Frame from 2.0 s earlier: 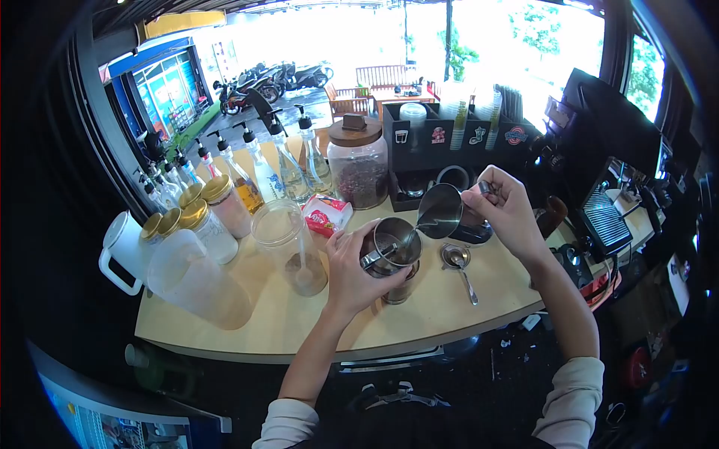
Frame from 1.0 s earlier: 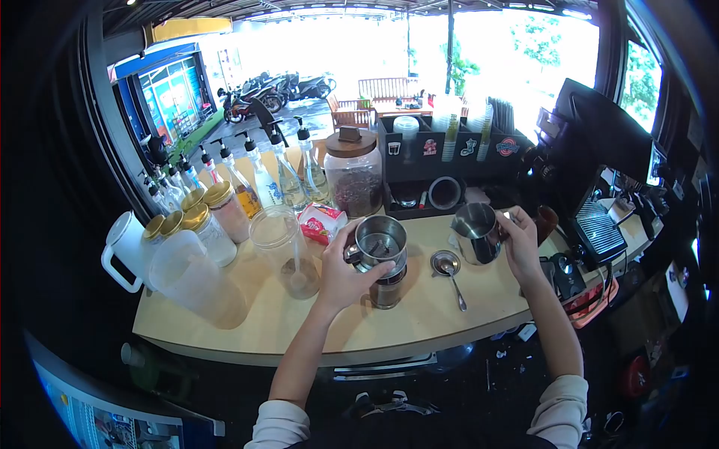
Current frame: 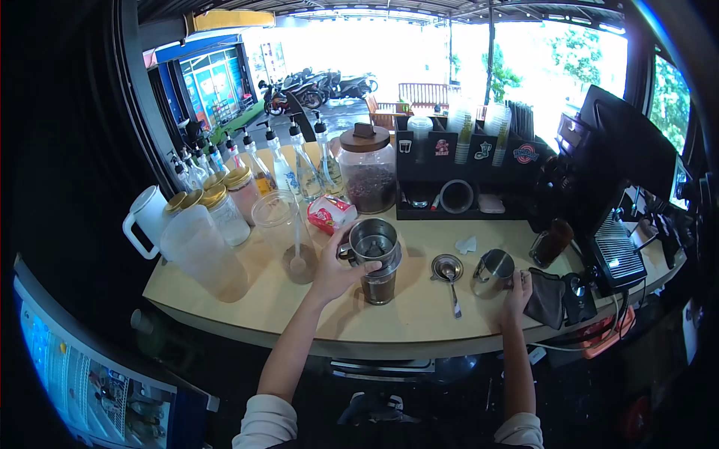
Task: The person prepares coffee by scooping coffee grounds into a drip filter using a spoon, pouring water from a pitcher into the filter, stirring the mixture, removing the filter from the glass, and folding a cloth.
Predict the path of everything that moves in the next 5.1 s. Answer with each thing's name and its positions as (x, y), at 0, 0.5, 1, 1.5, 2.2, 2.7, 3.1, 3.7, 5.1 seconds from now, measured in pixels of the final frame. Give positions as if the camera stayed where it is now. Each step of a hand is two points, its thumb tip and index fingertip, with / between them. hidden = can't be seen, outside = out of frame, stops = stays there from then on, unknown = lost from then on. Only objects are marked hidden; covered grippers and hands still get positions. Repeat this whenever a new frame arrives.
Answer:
clear jar of coffee grounds: (285, 237) (285, 237) (285, 237) (300, 230) (306, 247) (307, 246) (306, 246) (302, 245) (286, 235)
white plastic spoon: (297, 247) (297, 247) (297, 247) (301, 244) (293, 264) (296, 265) (292, 263) (281, 255) (389, 227)
left hand: (380, 267)/(359, 222) (381, 272)/(354, 217) (287, 252)/(249, 235) (300, 269)/(279, 232) (300, 279)/(282, 235) (300, 280)/(283, 234) (300, 280)/(283, 235) (299, 279)/(282, 234) (308, 255)/(275, 225)
right hand: (518, 269)/(514, 276) (517, 274)/(518, 269) (433, 259)/(441, 247) (291, 241)/(285, 231) (307, 259)/(291, 258) (311, 260)/(303, 259) (304, 259)/(300, 257) (297, 250)/(294, 250) (402, 234)/(403, 226)

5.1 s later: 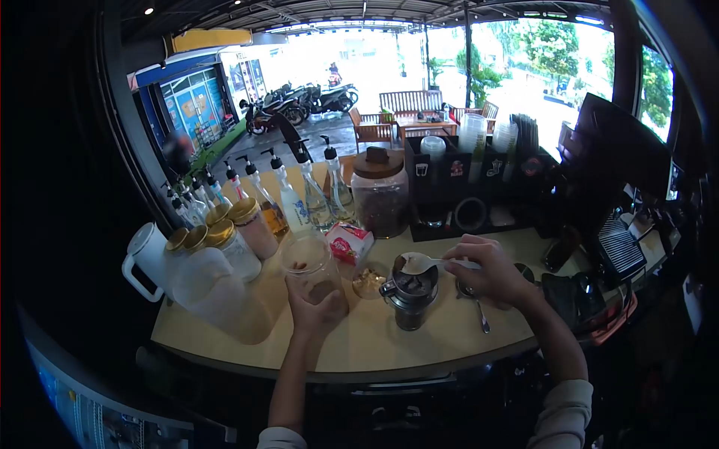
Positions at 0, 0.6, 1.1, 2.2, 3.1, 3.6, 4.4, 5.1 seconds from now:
white plastic spoon: (434, 263) (452, 263) (441, 260) (450, 260) (443, 277) (432, 281) (332, 260) (327, 287)
left hand: (340, 292)/(298, 263) (337, 293)/(293, 264) (337, 293)/(293, 263) (337, 293)/(293, 264) (337, 293)/(292, 264) (337, 293)/(293, 265) (335, 297)/(298, 271) (416, 305)/(387, 260)
right hand: (448, 269)/(446, 260) (469, 270)/(467, 263) (457, 269)/(453, 258) (467, 273)/(461, 258) (465, 296)/(458, 276) (461, 305)/(447, 283) (333, 258)/(318, 249) (523, 284)/(525, 271)

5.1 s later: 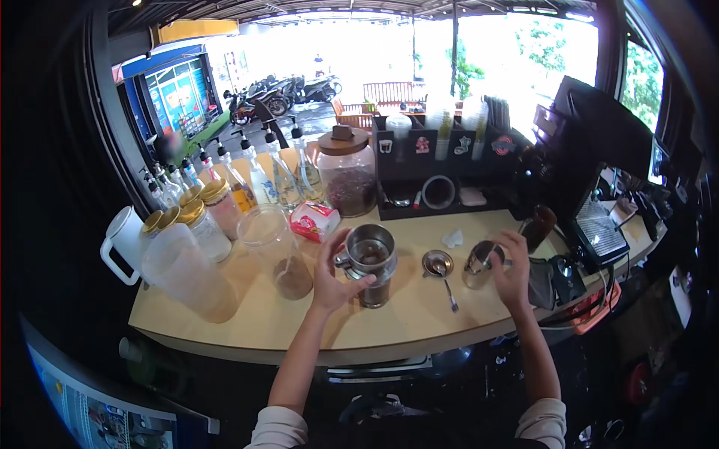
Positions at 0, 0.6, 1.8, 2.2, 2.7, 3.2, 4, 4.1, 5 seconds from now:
small steel pitcher: (481, 264) (483, 264) (421, 224) (400, 213) (394, 210) (388, 204) (391, 194) (392, 194) (483, 252)
left hand: (373, 277)/(343, 230) (376, 278)/(350, 241) (381, 279)/(361, 240) stops
right hand: (490, 259)/(491, 245) (507, 259)/(502, 268) (449, 202)/(459, 209) (422, 197)/(439, 201) (418, 196)/(431, 197) (410, 191)/(429, 194) (420, 182)/(440, 187) (422, 183)/(441, 187) (510, 251)/(516, 258)

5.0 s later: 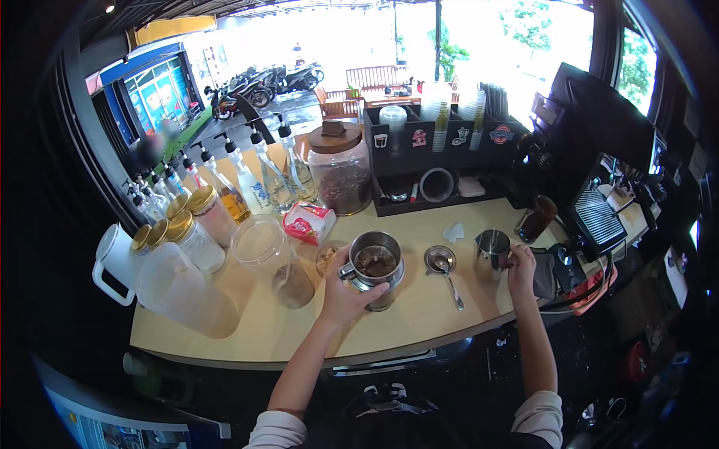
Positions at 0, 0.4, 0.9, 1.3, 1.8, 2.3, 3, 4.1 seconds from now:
metal spoon: (452, 285) (452, 285) (454, 274) (413, 248) (378, 254) stops
right hand: (513, 245)/(519, 252) (511, 254)/(515, 257) (454, 284)/(460, 281) (447, 259)/(443, 252) (413, 254)/(403, 246) (406, 252)/(403, 247) (402, 276)/(396, 266) (398, 253)/(392, 254)

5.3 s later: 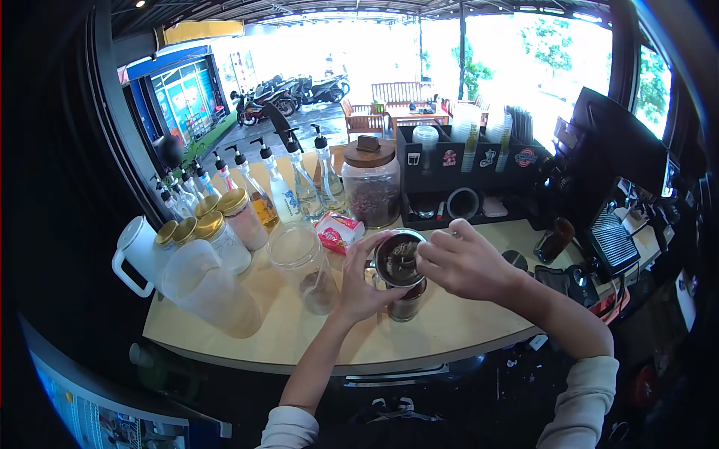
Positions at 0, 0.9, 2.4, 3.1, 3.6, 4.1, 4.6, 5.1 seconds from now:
steel drip filter: (400, 258) (403, 259) (407, 267) (409, 263) (410, 266) stops
metal spoon: (409, 264) (409, 257) (410, 263) (419, 267) (419, 264) (417, 263) (429, 261) (424, 269)
left hand: (406, 288)/(382, 233) (413, 287)/(383, 240) (415, 292)/(393, 244) (409, 289)/(402, 242) (410, 292)/(405, 238) (419, 289)/(402, 233) (427, 289)/(407, 235) (413, 292)/(412, 239)
right hand: (433, 270)/(433, 265) (432, 271)/(426, 259) (429, 273)/(425, 260) (440, 277)/(434, 268) (442, 275)/(437, 267) (438, 286)/(435, 275) (447, 272)/(443, 264) (448, 279)/(443, 272)

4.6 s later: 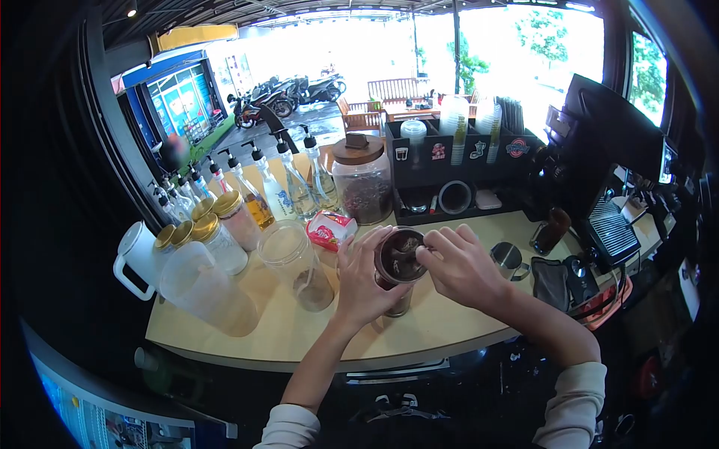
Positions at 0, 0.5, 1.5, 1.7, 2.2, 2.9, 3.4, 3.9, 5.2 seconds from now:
steel drip filter: (401, 257) (399, 258) (392, 260) (389, 257) (390, 256) (395, 255) (392, 255) (389, 247) (391, 258)
metal spoon: (411, 254) (406, 262) (399, 266) (396, 261) (400, 255) (400, 252) (399, 258) (389, 256) (397, 264)
left hand: (413, 283)/(389, 229) (399, 286)/(394, 233) (391, 287)/(391, 237) (397, 283)/(377, 231) (408, 281)/(373, 230) (410, 282)/(377, 235) (399, 284)/(383, 233) (398, 277)/(379, 239) (387, 285)/(395, 230)
right hand: (430, 265)/(425, 256) (431, 272)/(426, 264) (424, 272)/(422, 267) (424, 274)/(420, 269) (424, 274)/(420, 268) (425, 267)/(417, 258) (429, 270)/(416, 264) (411, 269)/(404, 254) (420, 264)/(416, 260)

